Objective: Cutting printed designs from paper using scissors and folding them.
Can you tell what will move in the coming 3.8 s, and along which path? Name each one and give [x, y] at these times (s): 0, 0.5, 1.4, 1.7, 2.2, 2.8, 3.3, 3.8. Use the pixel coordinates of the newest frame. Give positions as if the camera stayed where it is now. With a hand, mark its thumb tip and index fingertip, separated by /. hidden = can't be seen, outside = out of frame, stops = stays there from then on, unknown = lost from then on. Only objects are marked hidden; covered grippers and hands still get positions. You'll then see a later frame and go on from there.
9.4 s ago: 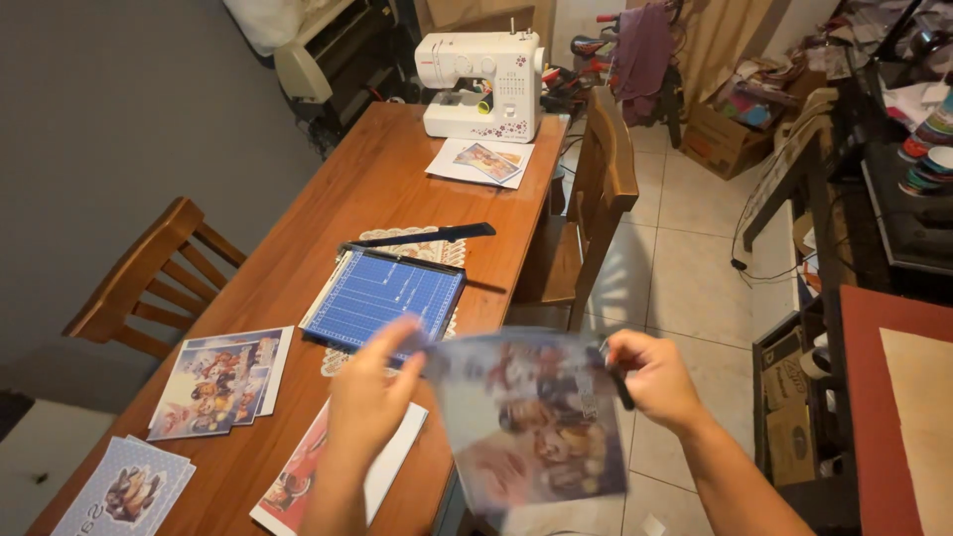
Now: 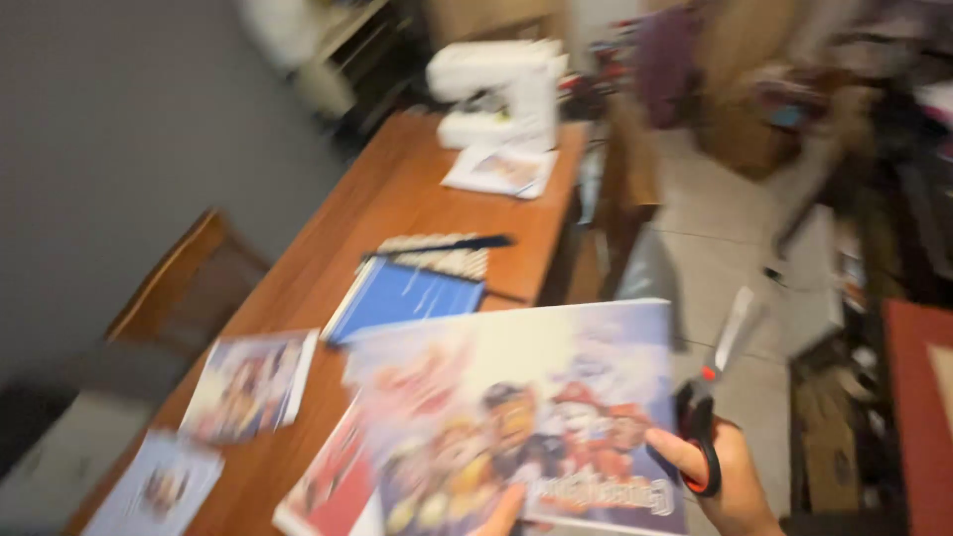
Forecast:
Paw Patrol printed sheet: [521, 424] [488, 417] [244, 383] [258, 382] stops
red and black scissors: [706, 390] [565, 408] [445, 368] [420, 321] stops
left hand: [529, 485]/[553, 489] [439, 476]/[436, 471] [215, 404]/[198, 399] [263, 450]/[254, 441] outside/[375, 502] outside/[387, 504] stops
right hand: [660, 433]/[653, 427] [555, 427]/[564, 422] [481, 391]/[494, 376] [459, 334]/[461, 319] [454, 332]/[452, 319] [441, 428]/[424, 398] [427, 448]/[424, 406] [424, 443]/[424, 402]

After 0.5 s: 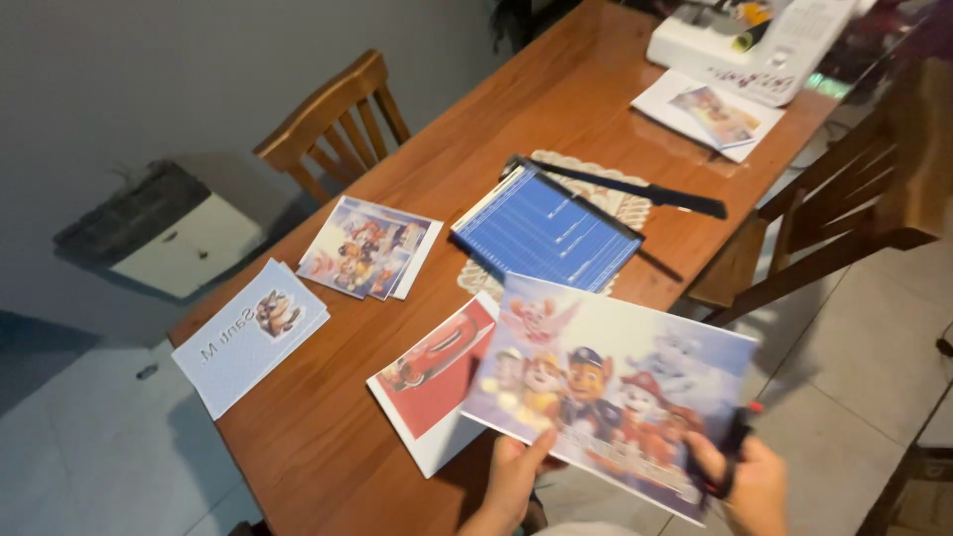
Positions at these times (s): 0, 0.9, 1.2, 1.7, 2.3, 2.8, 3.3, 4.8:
Paw Patrol printed sheet: [608, 390] [363, 244] [374, 249] stops
red and black scissors: [736, 439] [584, 324] [567, 260] stops
left hand: [550, 430]/[543, 421] [333, 253]/[320, 243] [374, 320]/[368, 308] [469, 450]/[461, 411] [475, 453]/[468, 416] [473, 451]/[469, 415] [473, 448]/[466, 413] [476, 425]/[461, 396]
right hand: [693, 440]/[700, 437] [606, 359]/[624, 349] [596, 287]/[605, 273] [586, 280]/[590, 267] [546, 374]/[536, 336] [528, 387]/[535, 344] [527, 381]/[536, 341] [510, 339]/[491, 347]

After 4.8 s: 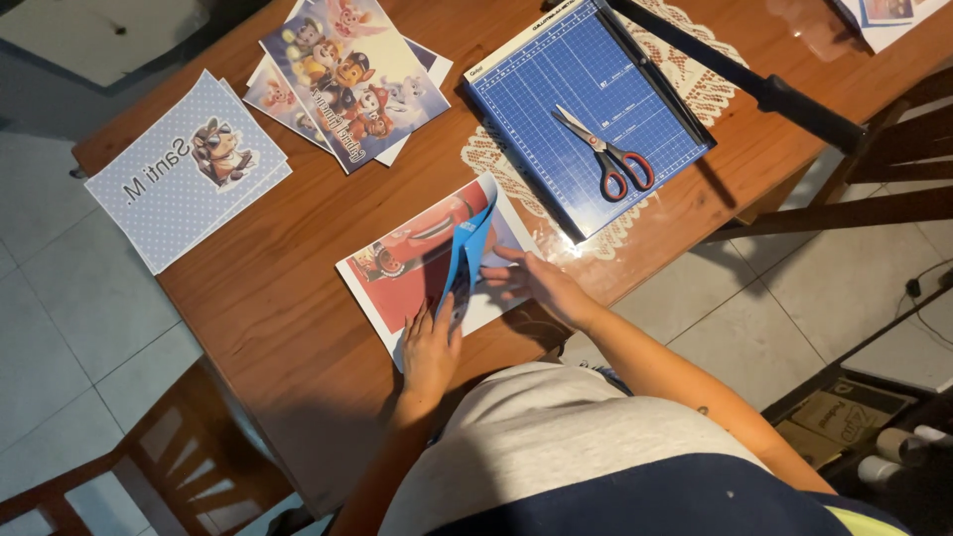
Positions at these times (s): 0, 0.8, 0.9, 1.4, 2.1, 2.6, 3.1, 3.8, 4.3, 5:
left hand: [461, 324]/[449, 294] [467, 326]/[449, 299] [475, 330]/[450, 300] [428, 324]/[435, 294] [469, 334]/[445, 297] [466, 339]/[442, 296] [466, 339]/[442, 295] [467, 336]/[442, 295] [434, 319]/[427, 322] [443, 324]/[445, 302]
right hand: [522, 251]/[494, 249] [543, 262]/[528, 256] [534, 262]/[514, 261] [554, 256]/[547, 248] [520, 300]/[518, 275] [518, 297]/[516, 271] [519, 292]/[517, 266] [519, 285]/[526, 272] [515, 272]/[527, 267] [507, 297]/[510, 279]

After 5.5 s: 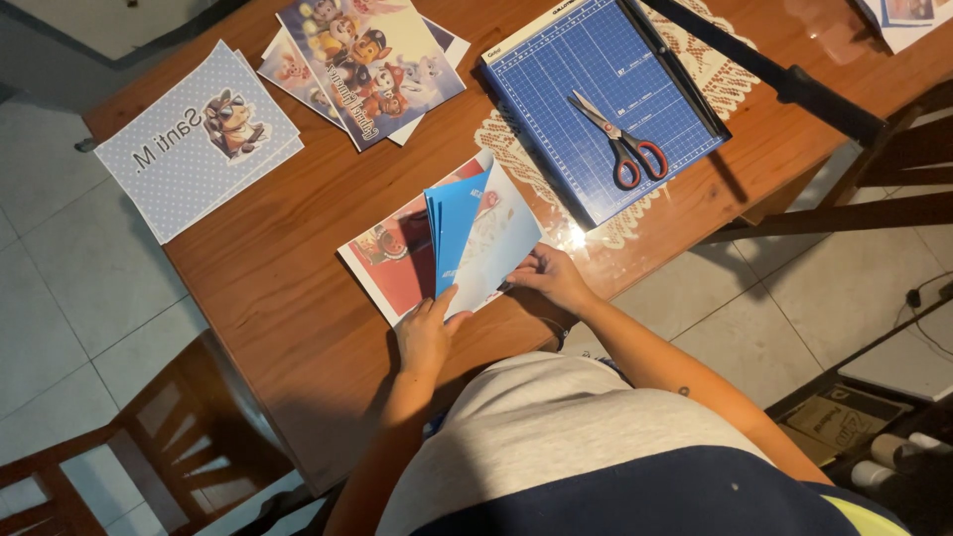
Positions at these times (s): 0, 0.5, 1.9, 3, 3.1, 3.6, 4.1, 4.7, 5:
left hand: [471, 314]/[453, 287] [451, 303]/[448, 289] [471, 312]/[458, 283] [476, 314]/[457, 283] [478, 314]/[456, 283] [445, 307]/[451, 277] [437, 308]/[444, 276] [450, 308]/[462, 279] [452, 308]/[465, 280]
right hand: [510, 281]/[511, 259] [519, 283]/[523, 264] [513, 278]/[518, 259] [522, 252]/[551, 230] [512, 255]/[558, 224] [535, 247]/[552, 234] [549, 258]/[553, 222] [500, 249]/[517, 215] [473, 234]/[518, 191]

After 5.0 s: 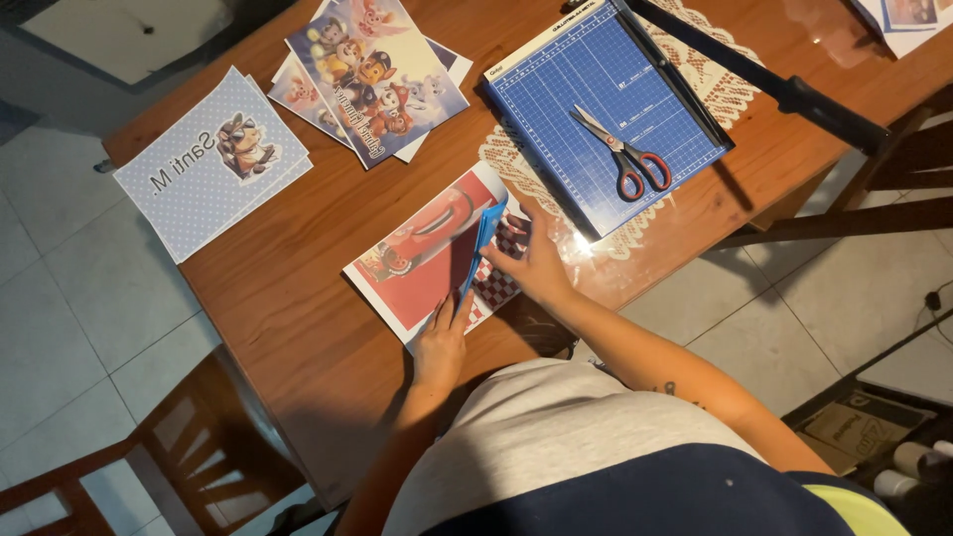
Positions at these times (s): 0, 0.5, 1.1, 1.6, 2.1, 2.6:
stack of prints with red car on top: [435, 258] [436, 257] [438, 257] [441, 257] [432, 260] [422, 278]
left hand: [460, 320]/[471, 292] [466, 322]/[474, 295] [466, 322]/[475, 296] [462, 324]/[480, 300] [480, 312]/[467, 285] [483, 278]/[466, 271]
right hand: [478, 248]/[522, 204] [484, 246]/[523, 210] [498, 245]/[519, 214] [544, 212]/[523, 220] [513, 267]/[505, 238] [468, 306]/[479, 272]

